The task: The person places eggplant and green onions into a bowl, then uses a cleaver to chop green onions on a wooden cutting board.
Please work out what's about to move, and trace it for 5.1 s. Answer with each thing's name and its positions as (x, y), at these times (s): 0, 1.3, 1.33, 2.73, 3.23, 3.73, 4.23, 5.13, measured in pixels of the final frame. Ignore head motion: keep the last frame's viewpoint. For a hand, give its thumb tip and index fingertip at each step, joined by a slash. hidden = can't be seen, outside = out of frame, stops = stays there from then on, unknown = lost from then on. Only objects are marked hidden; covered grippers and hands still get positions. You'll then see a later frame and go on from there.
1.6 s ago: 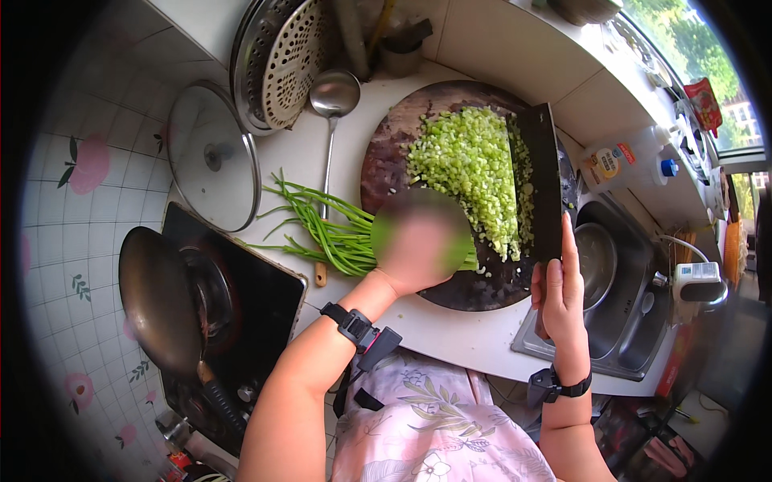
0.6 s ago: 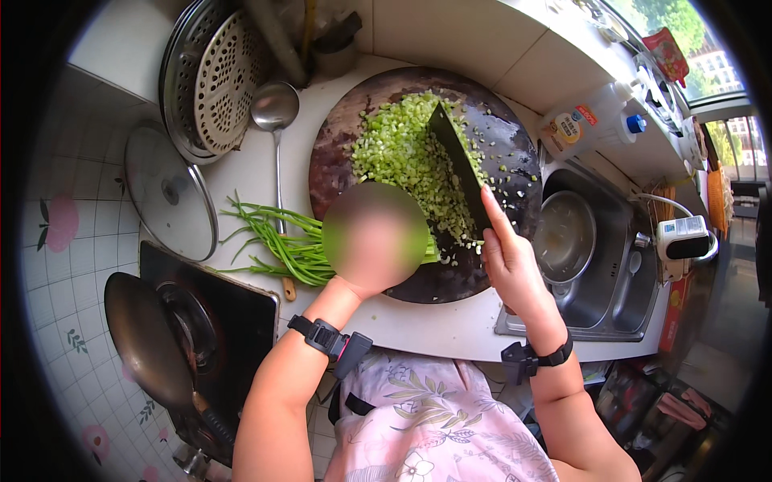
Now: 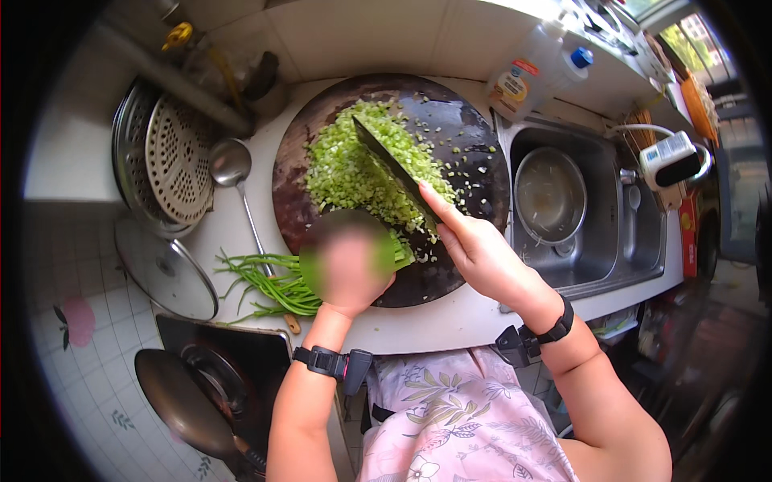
dark steel cleaver: (393, 169) (418, 138) (416, 140) (411, 156) (452, 135) (437, 145) (387, 162) (397, 161)
bunch of green onion stalks: (308, 277) (341, 267) (341, 267) (370, 260) stops
pile of chopped green onion: (368, 166) (389, 165) (388, 165) (394, 164) (383, 166) (393, 169) (381, 166) (381, 166)
left hand: (388, 269)/(379, 243) (382, 266)/(372, 241) (382, 265)/(372, 242) (369, 262)/(329, 207) (309, 152)/(299, 143) (355, 147)/(365, 134) (304, 204)/(302, 190) (307, 203)/(309, 190)
right hand: (440, 233)/(425, 183) (459, 219)/(447, 169) (458, 219)/(445, 171) (455, 228)/(443, 177) (476, 223)/(477, 175) (466, 220)/(463, 172) (437, 230)/(423, 181) (447, 232)/(434, 184)

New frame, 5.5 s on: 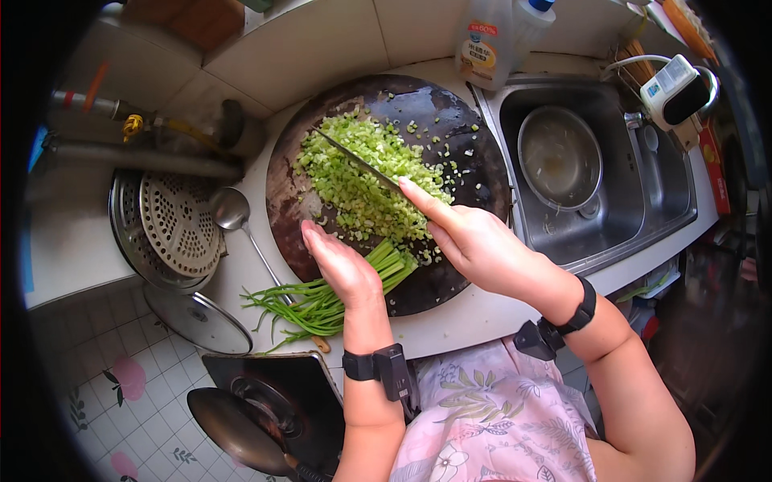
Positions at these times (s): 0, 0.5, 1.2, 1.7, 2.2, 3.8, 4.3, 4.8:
dark steel cleaver: (361, 163) (360, 161) (356, 170) (366, 167) (367, 150) (376, 161) (397, 152) (413, 126)
pile of chopped green onion: (367, 178) (367, 178) (367, 178) (367, 178) (367, 178) (367, 178) (367, 178) (383, 182)
left hand: (304, 231)/(306, 218) (272, 225)/(292, 194) (395, 295)/(341, 246) (394, 298)/(360, 246) (386, 292)/(367, 248) (379, 286)/(346, 236) (301, 141)/(291, 126) (344, 147)/(330, 123)
right hand: (428, 227)/(404, 177) (429, 225)/(405, 172) (427, 231)/(400, 182) (437, 232)/(409, 182) (439, 226)/(414, 170) (442, 229)/(417, 180) (469, 230)/(446, 175) (452, 196)/(440, 153)

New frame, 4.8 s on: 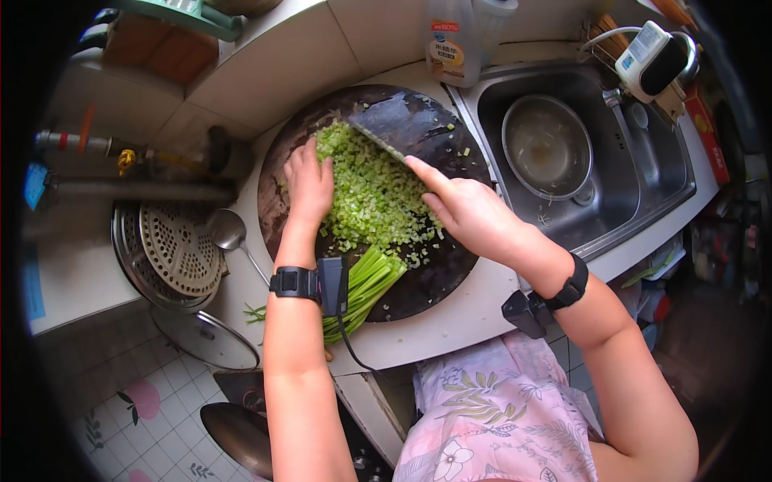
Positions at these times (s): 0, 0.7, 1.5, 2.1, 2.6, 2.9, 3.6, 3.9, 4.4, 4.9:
dark steel cleaver: (386, 133) (334, 171) (329, 206) (335, 189) (336, 202) (332, 199) (337, 183) (335, 177) (343, 179) (347, 174)
bunch of green onion stalks: (350, 299) (350, 299) (350, 299) (350, 299) (350, 299) (350, 299) (334, 300) stops
pile of chopped green onion: (368, 190) (345, 193) (354, 193) stops
left hand: (328, 160)/(312, 138) (308, 236)/(293, 210) (361, 293)/(324, 263) (299, 233)/(288, 225) (286, 266)/(287, 235) (352, 292)/(314, 267) (380, 287)/(348, 267) stops
right hand: (432, 197)/(415, 156) (411, 228)/(380, 186) (401, 247)/(365, 205) (409, 231)/(374, 187) (407, 245)/(373, 201) (409, 246)/(373, 206) (414, 230)/(380, 190) (417, 229)/(385, 189) (422, 228)/(389, 186) (419, 221)/(389, 180)

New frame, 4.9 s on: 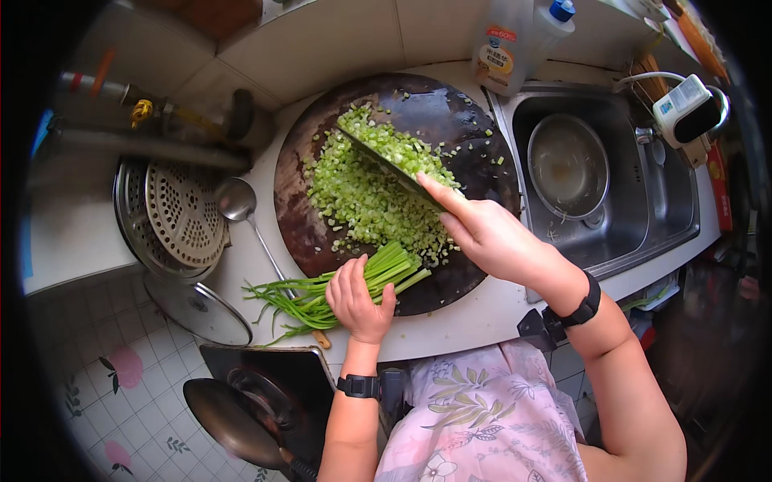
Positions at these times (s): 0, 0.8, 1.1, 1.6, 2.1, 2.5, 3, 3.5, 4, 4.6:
left hand: (393, 280)/(361, 256) (398, 279)/(365, 254) (379, 286)/(344, 256) (404, 339)/(396, 329) (424, 326)/(420, 322) (430, 323)/(431, 312) (432, 328)/(434, 321) (382, 280)/(372, 259) (446, 342)/(449, 331) (479, 329)/(484, 323)
right hand: (450, 222)/(427, 176) (460, 209)/(441, 165) (456, 214)/(436, 178) (456, 213)/(439, 180) (450, 214)/(435, 181) (447, 215)/(433, 181) (445, 214)/(429, 180) stops

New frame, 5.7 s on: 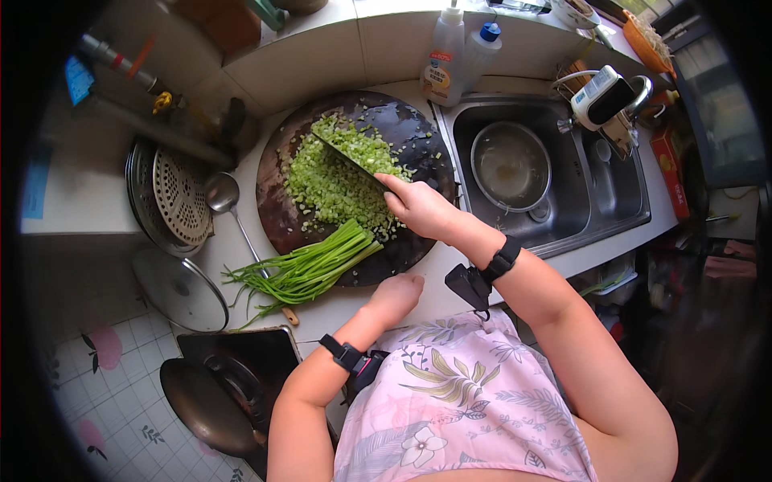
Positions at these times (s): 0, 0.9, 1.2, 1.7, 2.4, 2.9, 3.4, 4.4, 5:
dark steel cleaver: (347, 161) (394, 126) (351, 143) (348, 151) (335, 199) (335, 210) (338, 159) (365, 185) (356, 198)
bunch of green onion stalks: (310, 265) (310, 265) (312, 267) (311, 272) (308, 282) (311, 278) (318, 253) stops
pile of chopped green onion: (341, 177) (341, 177) (339, 183) (338, 181) (340, 173) (341, 169) (347, 163) stops
left hand: (412, 292)/(414, 287) (323, 215)/(321, 201) (359, 273)/(332, 234) (347, 273)/(337, 240) (345, 279)/(331, 257) (348, 274)/(338, 247) (353, 243)/(346, 217) (357, 252)/(328, 213) (357, 237)/(332, 214)
right hand: (387, 196)/(378, 176) (427, 167)/(422, 146) (389, 178)/(380, 159) (391, 182)/(381, 164) (398, 216)/(372, 199) (392, 222)/(376, 209) (397, 186)/(381, 170) (419, 223)/(401, 198) (405, 239)/(389, 213)

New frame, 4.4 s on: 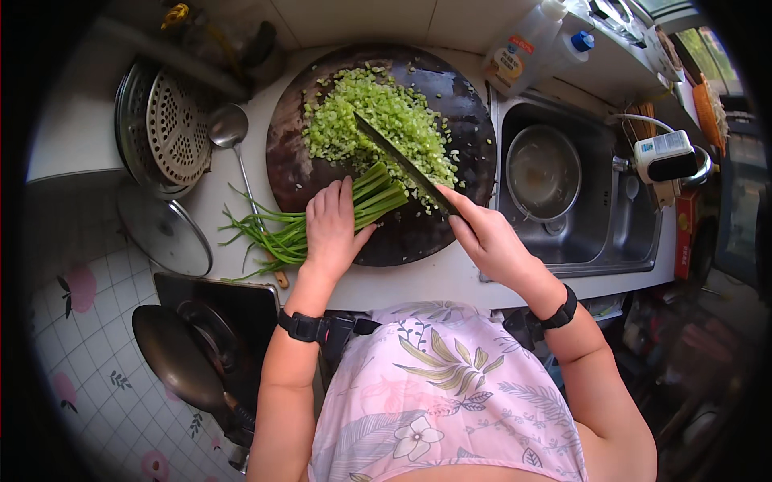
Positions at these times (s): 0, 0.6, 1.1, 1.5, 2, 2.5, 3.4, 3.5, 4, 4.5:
dark steel cleaver: (402, 160) (386, 171) (398, 172) (365, 209) (326, 233) (318, 230) (309, 219) (303, 215) (304, 214) (370, 164)
bunch of green onion stalks: (326, 221) (327, 221) (319, 227) (315, 224) (323, 227) (327, 224) (328, 217) (325, 215) (327, 217) (318, 204)
left hand: (369, 225)/(348, 177) (372, 209)/(351, 178) (330, 263)/(289, 196) (304, 250)/(283, 207) (303, 252)/(296, 228) (306, 250)/(300, 235) (301, 249)/(300, 241) (302, 250)/(300, 241) (321, 276)/(314, 262) (311, 217)/(292, 199)
right hand: (452, 220)/(439, 186) (430, 230)/(419, 197) (447, 243)/(438, 204) (414, 272)/(403, 234) (382, 293)/(369, 249) (362, 281)/(360, 258) (349, 265)/(349, 248) (346, 263)/(351, 252) (344, 254)/(347, 239) (421, 236)/(410, 221)

